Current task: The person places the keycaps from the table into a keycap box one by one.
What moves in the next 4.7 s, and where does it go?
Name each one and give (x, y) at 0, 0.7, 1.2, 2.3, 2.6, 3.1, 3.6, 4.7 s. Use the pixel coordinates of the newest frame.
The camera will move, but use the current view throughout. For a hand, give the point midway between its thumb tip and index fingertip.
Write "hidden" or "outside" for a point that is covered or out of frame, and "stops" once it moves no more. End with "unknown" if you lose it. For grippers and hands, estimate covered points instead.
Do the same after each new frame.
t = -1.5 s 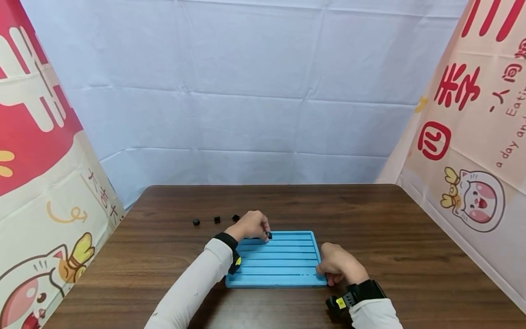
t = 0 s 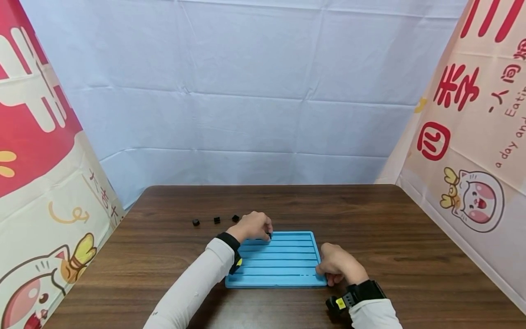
left hand: (277, 236) (268, 224) (259, 221) (247, 220) (243, 222) (242, 223) (250, 220) (254, 217)

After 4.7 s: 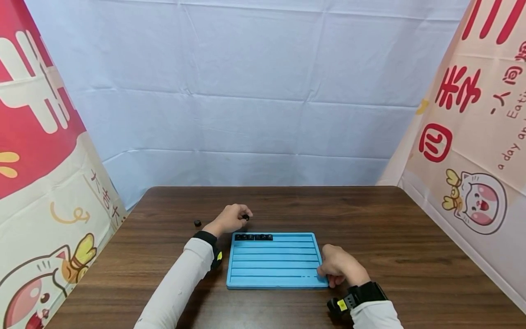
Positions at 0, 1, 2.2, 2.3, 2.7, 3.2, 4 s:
black keycap: (246, 218) (249, 216) (255, 221) (257, 223) (260, 225) (263, 228) (263, 230)
left hand: (255, 218) (257, 218) (263, 223) (264, 225) (268, 227) (270, 231) (270, 232)

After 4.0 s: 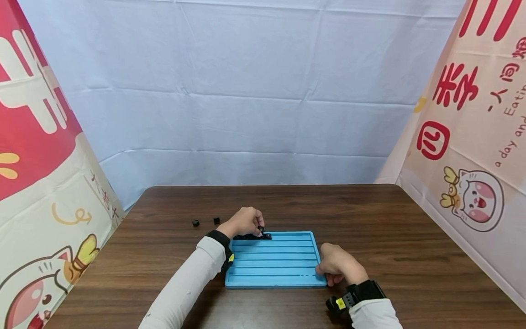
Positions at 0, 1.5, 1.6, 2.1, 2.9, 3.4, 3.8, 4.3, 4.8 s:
black keycap: (261, 229) (276, 233) stops
left hand: (268, 231) (283, 234) (283, 235) (283, 237) (281, 237) (284, 234) (286, 223) (277, 223) (263, 219)

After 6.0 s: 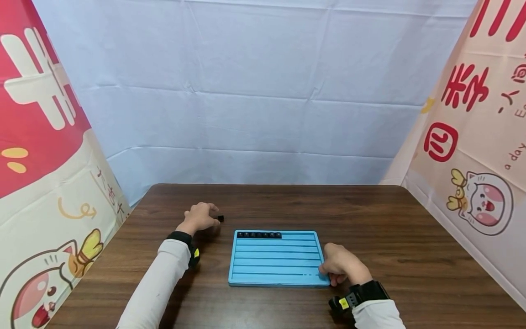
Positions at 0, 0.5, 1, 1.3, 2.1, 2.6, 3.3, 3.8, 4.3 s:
left hand: (225, 216) (216, 218) (211, 224) (210, 224) (216, 218) (219, 221) stops

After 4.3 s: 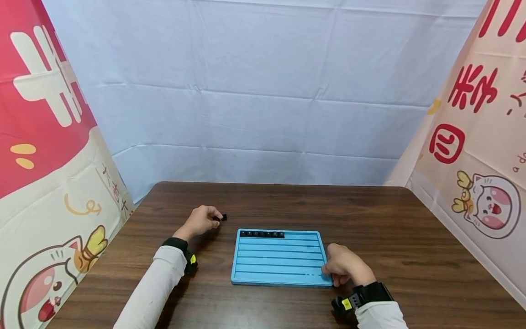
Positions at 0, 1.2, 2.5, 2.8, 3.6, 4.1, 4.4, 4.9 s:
black keycap: (217, 218) (218, 221) (223, 222) (226, 222) (241, 221) (248, 220) (254, 220) (263, 221)
left hand: (226, 221) (227, 222) (230, 224) (234, 224) (248, 223) (256, 223) (262, 222) (270, 223)

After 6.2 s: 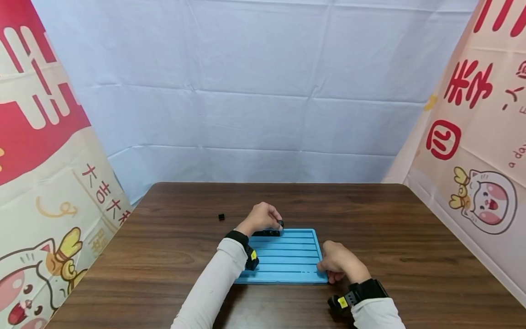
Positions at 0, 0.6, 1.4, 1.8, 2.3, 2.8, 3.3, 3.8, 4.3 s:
left hand: (287, 225) (291, 233) (290, 234) (291, 235) (289, 234) (288, 223) (278, 219) (262, 215) (247, 214)

